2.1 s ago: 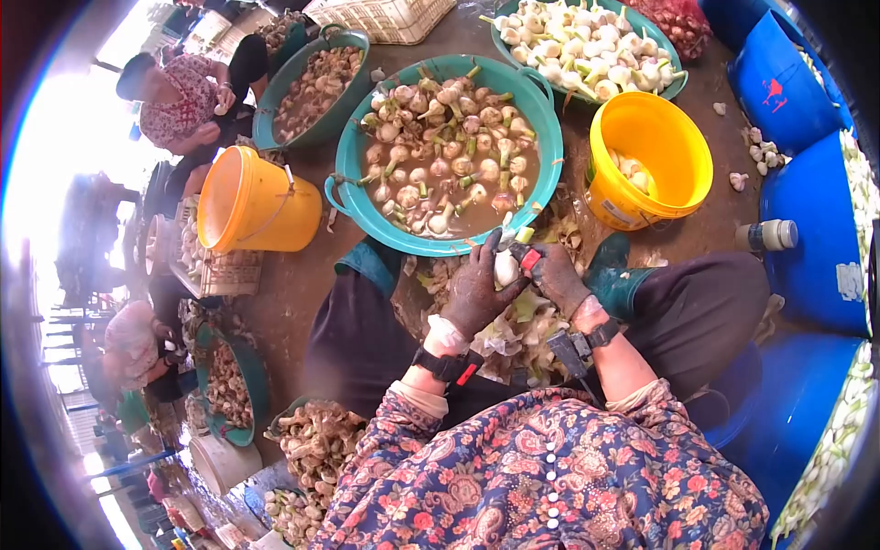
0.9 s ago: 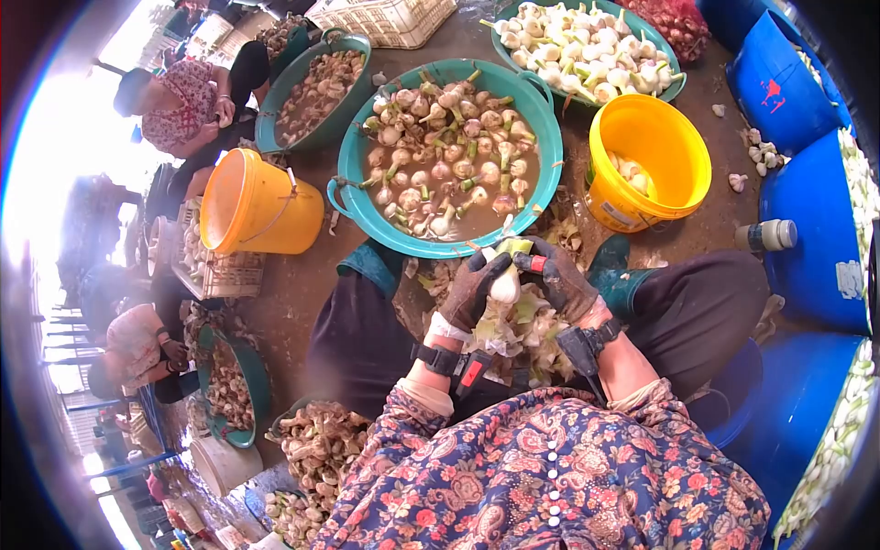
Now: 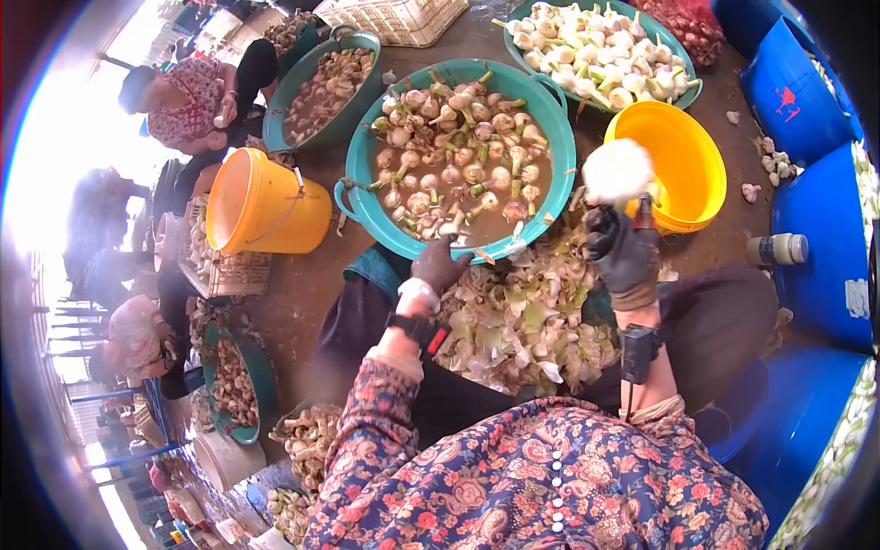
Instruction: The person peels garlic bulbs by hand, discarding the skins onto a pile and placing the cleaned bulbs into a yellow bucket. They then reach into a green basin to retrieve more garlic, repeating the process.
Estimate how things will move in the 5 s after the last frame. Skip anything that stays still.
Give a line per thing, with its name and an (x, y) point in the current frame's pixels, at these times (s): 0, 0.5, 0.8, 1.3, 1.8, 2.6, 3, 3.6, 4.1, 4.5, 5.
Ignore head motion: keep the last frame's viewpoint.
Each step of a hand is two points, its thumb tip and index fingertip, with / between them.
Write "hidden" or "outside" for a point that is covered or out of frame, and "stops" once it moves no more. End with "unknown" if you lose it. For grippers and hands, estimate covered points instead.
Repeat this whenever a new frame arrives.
red and black utility knife: (643, 213) (538, 250) (533, 259) (552, 259) (539, 291) (544, 264) (566, 256) (576, 253) (576, 246) (594, 233) (555, 253)
garlic bulb: (617, 172) (662, 185) (662, 185) (662, 185) (662, 185) (662, 185) (662, 185) (662, 185) (662, 185) (662, 185) hidden
garlic bulb: hidden (486, 233) (511, 263) (524, 269) (518, 272) (533, 287) (543, 266) (548, 250) (546, 250) (562, 226) hidden
garlic bulb: hidden hidden hidden hidden hidden hidden hidden hidden hidden (496, 232) (518, 270)
left hand: (471, 255)/(453, 238) (492, 240)/(482, 226) (522, 278)/(516, 249) (531, 287)/(520, 251) (484, 262)/(504, 258) (510, 278)/(512, 281) (480, 345)/(473, 330) (499, 278)/(500, 287) (508, 228)/(500, 211) (499, 248)/(498, 225) (535, 285)/(522, 258)
right hand: (643, 194)/(607, 190) (528, 247)/(531, 251) (525, 254)/(529, 255) (547, 250)/(519, 263) (527, 288)/(516, 257) (551, 276)/(526, 267) (557, 245)/(536, 250) (569, 240)/(548, 240) (571, 235)/(554, 235) (596, 215)/(576, 208) (552, 244)/(556, 252)

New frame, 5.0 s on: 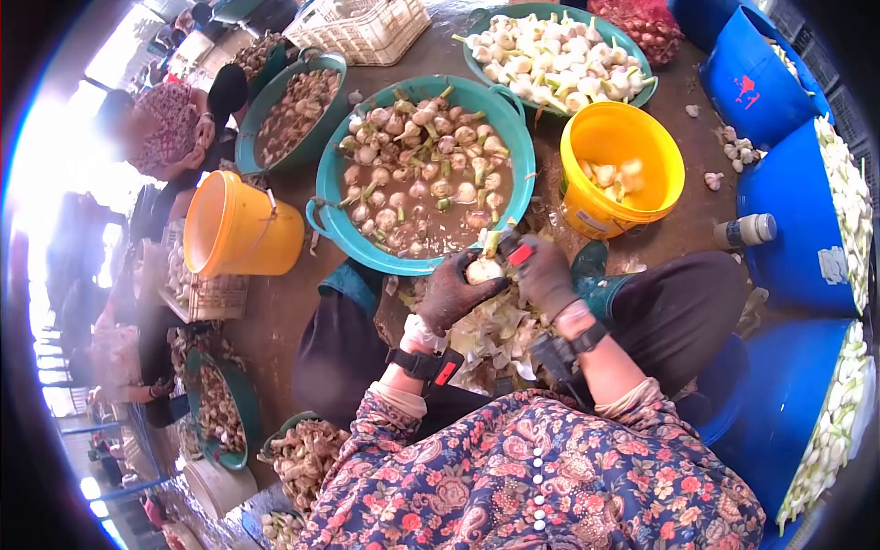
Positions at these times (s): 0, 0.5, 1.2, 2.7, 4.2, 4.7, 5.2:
red and black utility knife: (517, 252) (513, 269) (502, 280) (583, 204) (507, 259) (506, 265) (499, 290)
garlic bulb: (483, 271) (476, 280) (496, 296) (555, 190) hidden hidden hidden
left hand: (499, 283)/(486, 259) (492, 296)/(482, 273) (481, 293)/(480, 283) (431, 249)/(410, 241) (497, 269)/(493, 248) (494, 279)/(485, 259) (460, 274)/(466, 264)
right hand: (513, 242)/(518, 251) (500, 258)/(495, 278) (493, 277)/(484, 278) (582, 202)/(545, 207) (499, 249)/(500, 257) (501, 260)/(491, 279) (486, 289)/(480, 259)

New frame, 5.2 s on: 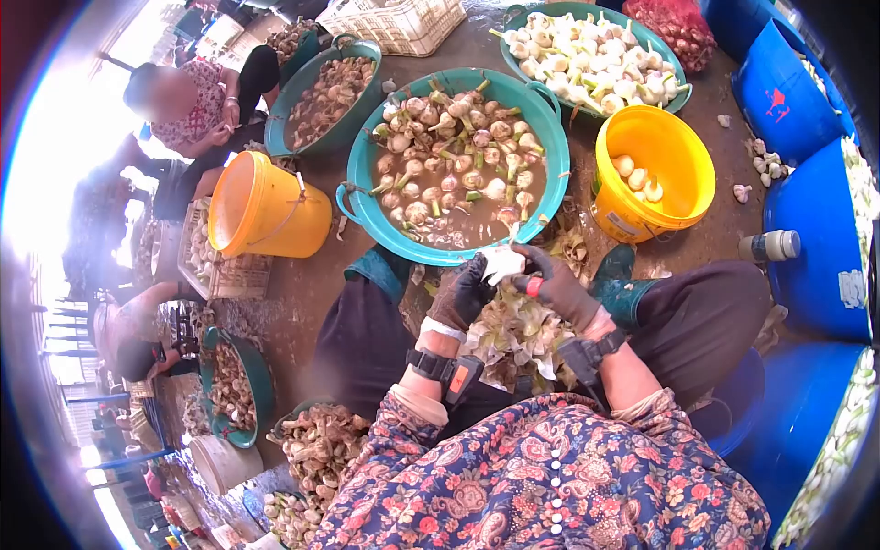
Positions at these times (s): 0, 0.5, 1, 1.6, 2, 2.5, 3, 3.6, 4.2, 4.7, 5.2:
red and black utility knife: (529, 286) (559, 252) (512, 294) (542, 267) (556, 259) (589, 224) (543, 242) (526, 273) (553, 257) (534, 274) (528, 277)
small garlic bulb: (503, 263) (546, 276) (494, 271) (509, 281) (524, 267) (556, 214) hidden hidden hidden hidden hidden
garlic bulb with green stem: (506, 216) (506, 216) (506, 216) (506, 216) (506, 216) (508, 233) (511, 257) (512, 278) (518, 266) (519, 283) (510, 288)
left hand: (491, 267)/(498, 257) (507, 309)/(510, 308) (470, 268)/(477, 261) (449, 262)/(470, 256) (412, 245)/(428, 239) (520, 212)/(503, 207) (522, 226)/(525, 234) (530, 294)/(522, 267) (519, 280)/(517, 255) (514, 278)/(507, 266) (523, 302)/(518, 270)
right hand: (517, 284)/(513, 253) (554, 240)/(546, 253) (498, 291)/(498, 255) (530, 272)/(500, 269) (547, 253)/(510, 256) (589, 210)/(565, 211) (541, 234)/(554, 216) (520, 268)/(529, 267) (546, 249)/(519, 272) (528, 261)/(515, 278) (516, 271)/(520, 276)

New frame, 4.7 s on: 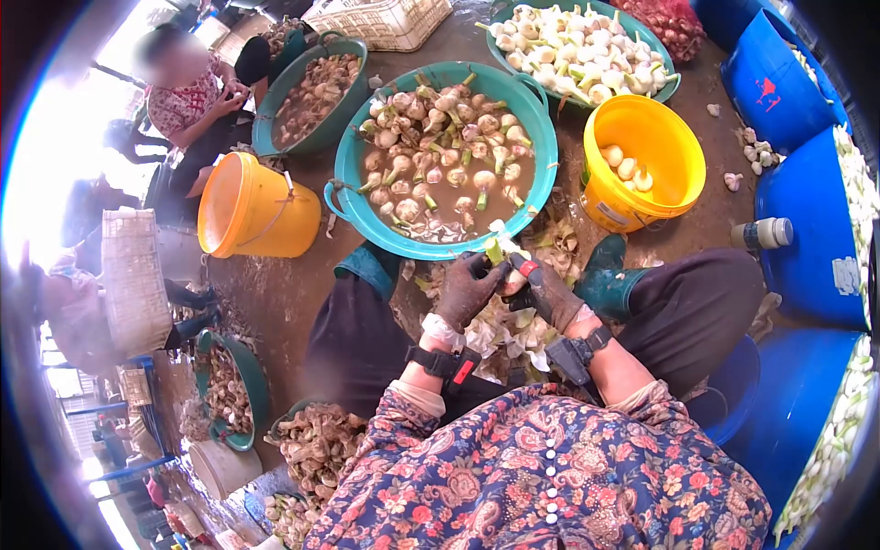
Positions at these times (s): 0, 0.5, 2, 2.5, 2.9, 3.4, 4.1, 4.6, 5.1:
red and black utility knife: (524, 265) (518, 269) (522, 283) (551, 243) (575, 242) (634, 191) (527, 249) (530, 266) (527, 256)
garlic bulb with green stem: (509, 275) (500, 280) (492, 261) (524, 251) (549, 245) (605, 150) (651, 178) hidden hidden
garlic bulb with stem: (465, 206) (465, 206) (465, 206) (465, 206) (465, 206) (465, 206) (500, 252) (489, 272) (506, 281)
left hand: (504, 270)/(497, 259) (513, 294)/(508, 262) (461, 264)/(472, 266) (476, 304)/(481, 298) (418, 310)/(423, 301) (481, 225)/(461, 223) (515, 274)/(500, 239) (496, 290)/(492, 259) (512, 298)/(502, 255)
right hand: (518, 252)/(505, 270) (506, 263)/(510, 268) (511, 274)/(503, 241) (544, 232)/(537, 248) (565, 229)/(550, 237) (623, 183)/(576, 180) (513, 241)/(500, 246) (515, 254)/(513, 273) (516, 254)/(513, 281)

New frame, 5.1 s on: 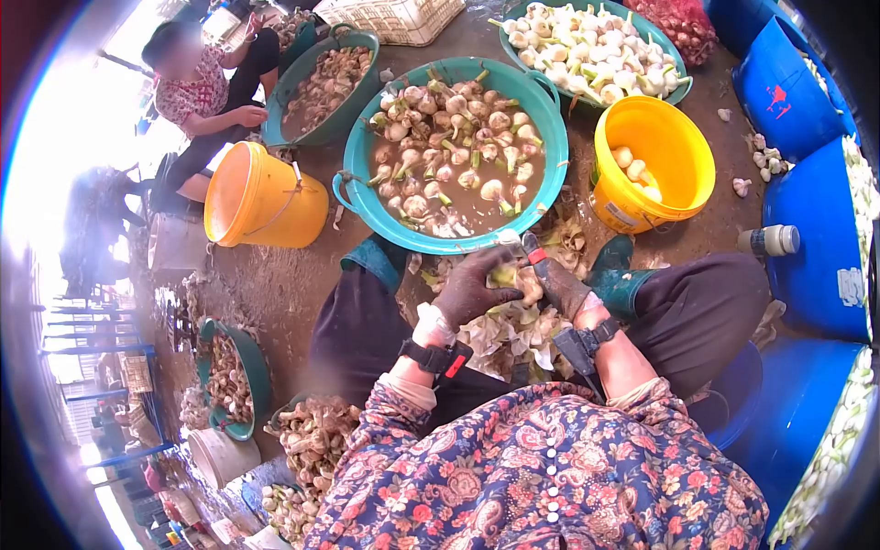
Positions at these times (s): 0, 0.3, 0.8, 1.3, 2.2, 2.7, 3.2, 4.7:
red and black utility knife: (535, 253) (521, 271) (507, 295) (529, 254) (523, 268) (530, 258) (530, 276) (529, 255)
garlic bulb with stem: (514, 278) (503, 280) (497, 256) (504, 270) (497, 275) (512, 271) (499, 274) (520, 275)
left hand: (519, 294)/(510, 251) (511, 278)/(507, 280) (475, 264)/(480, 252) (497, 279)/(506, 264) (514, 290)/(506, 261) (510, 282)/(486, 239) (486, 285)/(484, 262) (512, 286)/(506, 269)
right hand: (525, 250)/(520, 278) (509, 267)/(514, 274) (504, 281)/(488, 264) (506, 279)/(497, 259) (509, 263)/(514, 270) (523, 245)/(507, 266) (515, 279)/(503, 256) (519, 250)/(507, 257)

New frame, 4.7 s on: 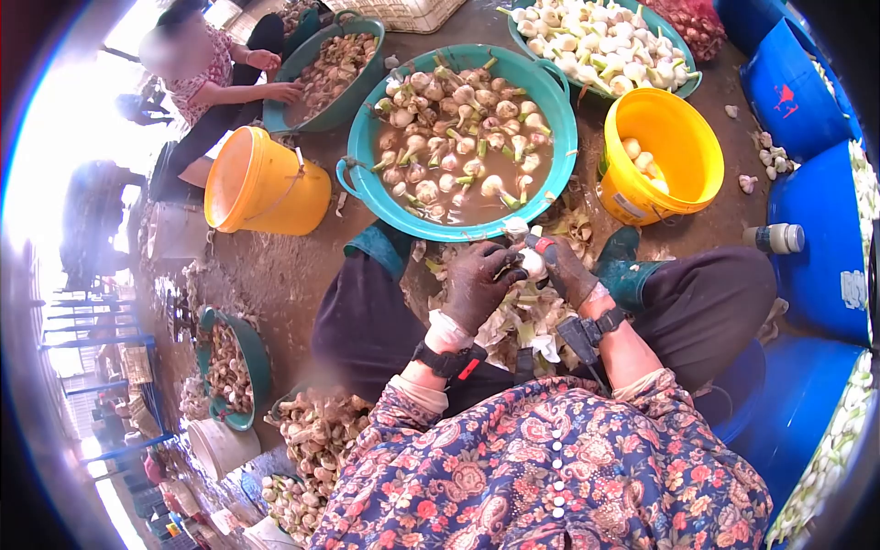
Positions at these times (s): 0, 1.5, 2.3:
red and black utility knife: (539, 243) (567, 235) (568, 236)
garlic bulb with stem: (531, 264) (544, 251) (550, 250)
right hand: (529, 238)/(516, 245) (521, 268)/(526, 238) (528, 253)/(518, 236)

